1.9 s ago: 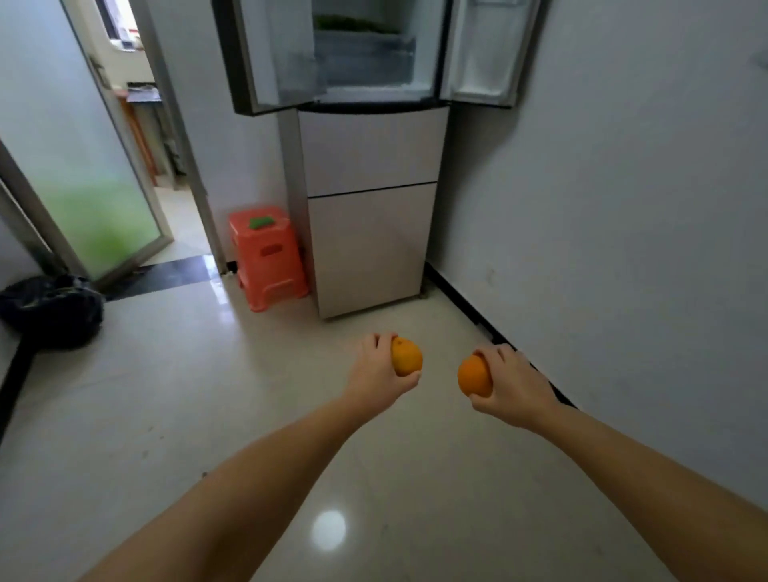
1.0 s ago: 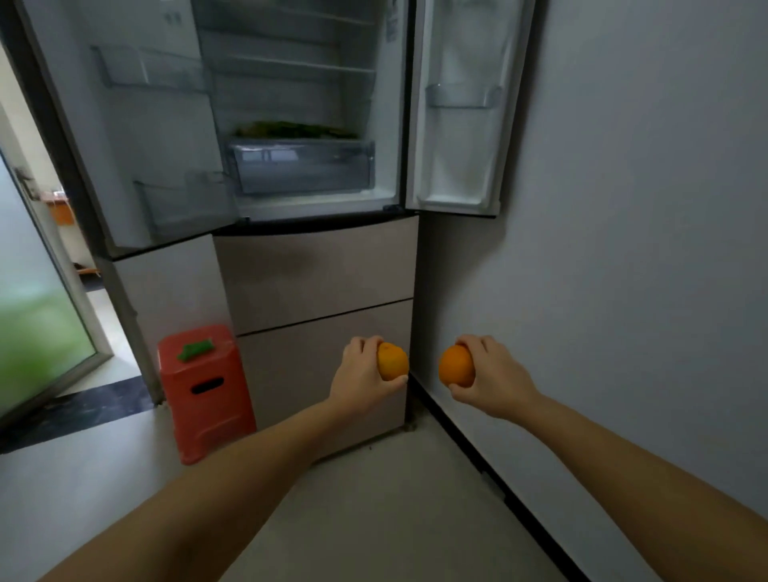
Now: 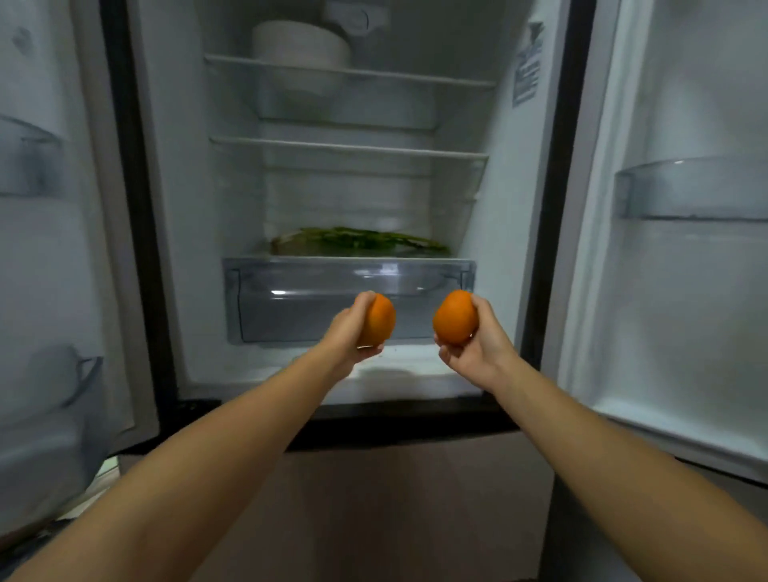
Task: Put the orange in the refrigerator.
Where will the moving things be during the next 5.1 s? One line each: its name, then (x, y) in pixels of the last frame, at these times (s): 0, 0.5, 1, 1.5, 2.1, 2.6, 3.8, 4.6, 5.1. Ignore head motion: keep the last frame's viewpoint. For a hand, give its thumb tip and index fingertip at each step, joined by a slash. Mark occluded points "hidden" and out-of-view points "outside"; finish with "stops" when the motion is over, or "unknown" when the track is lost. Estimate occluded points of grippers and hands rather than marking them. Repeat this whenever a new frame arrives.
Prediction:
orange: (378, 319) (326, 274) (318, 280) (317, 313) (348, 228) (366, 307) (354, 323) (354, 323) hidden
orange: (455, 318) (407, 274) (424, 279) (456, 314) (447, 223) (406, 308) (388, 321) (388, 321) hidden
clear plastic fridge drawer: (350, 300) (352, 298) (361, 310) (368, 351) (352, 343) (352, 343) (352, 343) (352, 343) hidden
left hand: (374, 292)/(373, 307) (319, 261)/(339, 272) (307, 266)/(327, 275) (301, 294)/(327, 306) (359, 203)/(357, 209) (371, 317)/(374, 306) (360, 251)/(349, 256) outside unknown
right hand: (465, 295)/(450, 315) (417, 261)/(391, 275) (430, 265)/(402, 279) (462, 288)/(421, 313) (450, 189)/(436, 207) (398, 321)/(396, 312) (381, 265)/(385, 272) outside unknown

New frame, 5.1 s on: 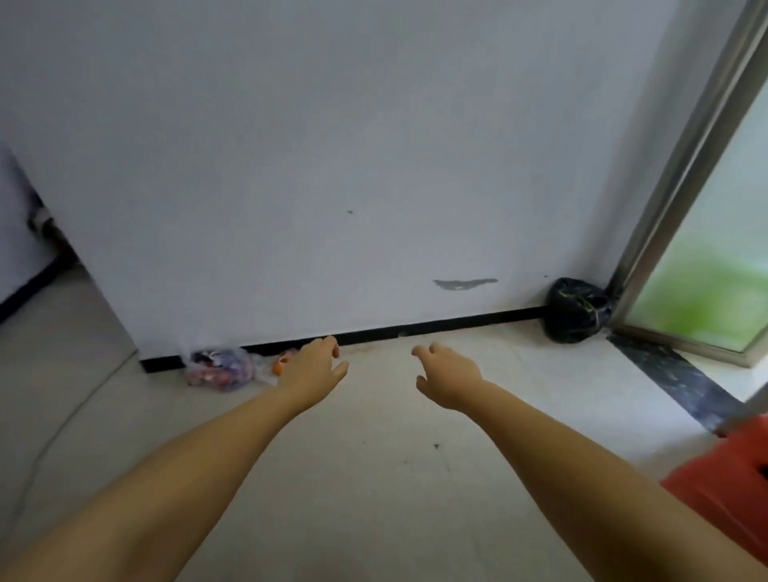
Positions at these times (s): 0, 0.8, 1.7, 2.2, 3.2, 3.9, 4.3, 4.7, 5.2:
orange: hidden (282, 364) (282, 364) (282, 364) (287, 369) (278, 364) (263, 338) (260, 289) (303, 273)
orange: hidden (295, 365) (295, 365) (295, 365) (295, 365) (292, 359) (286, 331) (282, 282) (311, 282)
left hand: (345, 360)/(335, 358) (233, 294)/(229, 300) (241, 277)/(240, 280) (272, 347)/(273, 348) (285, 370)/(292, 363) (277, 365)/(279, 355) (263, 338)/(262, 331) (259, 289)/(262, 281) (295, 276)/(312, 264)
right hand: (418, 372)/(416, 347) (285, 292)/(282, 286) (273, 279)/(275, 279) (282, 348)/(280, 348) (296, 360)/(296, 358) (292, 365)/(292, 354) (281, 336)/(291, 327) (276, 287)/(290, 278) (300, 284)/(327, 278)

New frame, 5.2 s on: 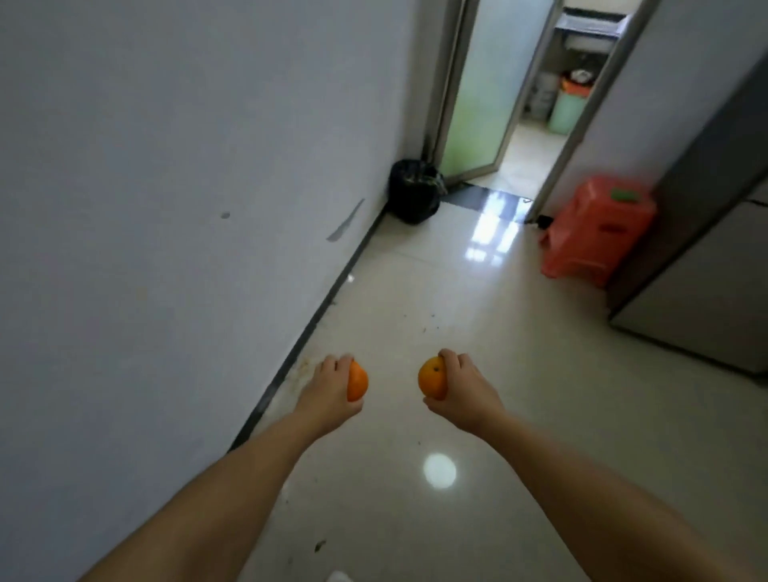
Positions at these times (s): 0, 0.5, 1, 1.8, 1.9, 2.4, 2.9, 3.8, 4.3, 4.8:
orange: (355, 380) outside outside outside outside outside outside outside outside outside
orange: (434, 378) outside outside outside outside outside outside outside outside outside
left hand: (365, 397)/(351, 354) outside outside outside outside outside outside outside outside outside
right hand: (423, 397)/(440, 350) outside outside outside outside outside outside outside outside outside

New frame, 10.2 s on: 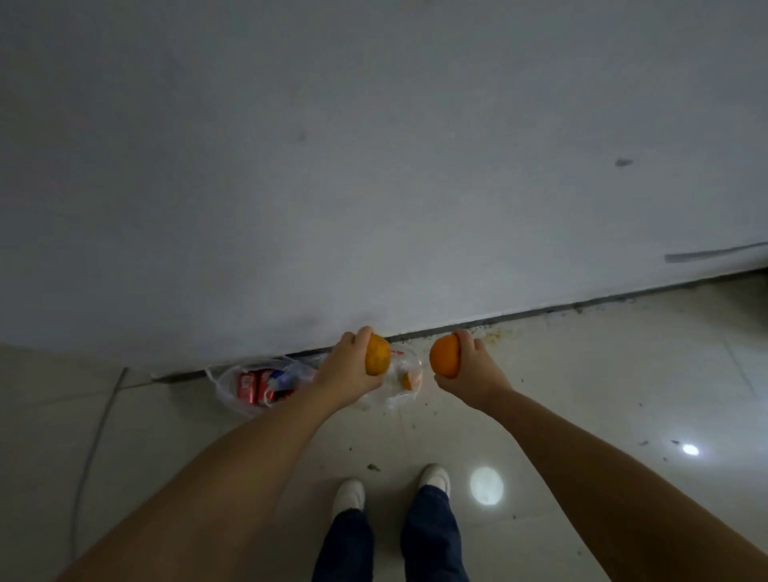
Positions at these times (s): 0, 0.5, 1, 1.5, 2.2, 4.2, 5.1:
orange: (376, 354) (547, 458) outside hidden hidden hidden hidden
orange: (446, 355) outside hidden hidden hidden hidden hidden
left hand: (388, 375)/(373, 332) (544, 512)/(572, 435) unknown
right hand: (432, 375)/(454, 330) outside/(709, 560) unknown

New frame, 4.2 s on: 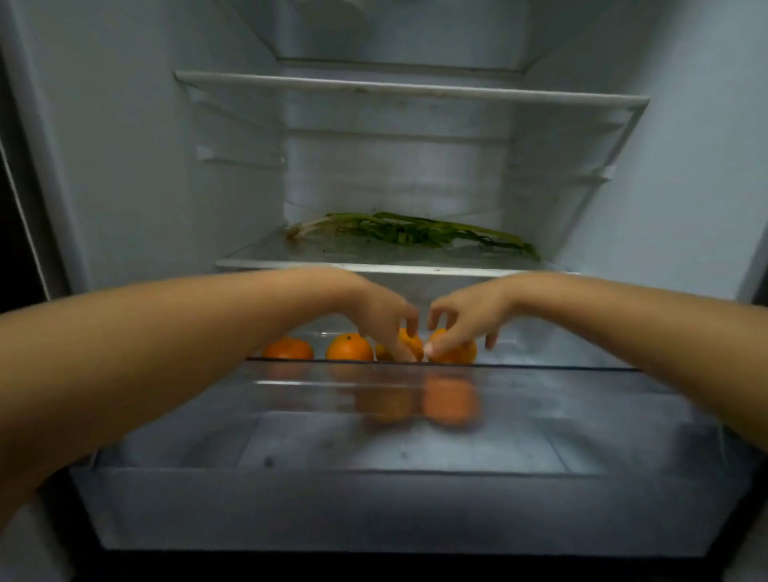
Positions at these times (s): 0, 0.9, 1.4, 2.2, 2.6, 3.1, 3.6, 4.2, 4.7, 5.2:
left hand: (410, 359)/(408, 338) outside/(74, 530) unknown
right hand: (424, 351)/(428, 331) outside/(242, 525) unknown

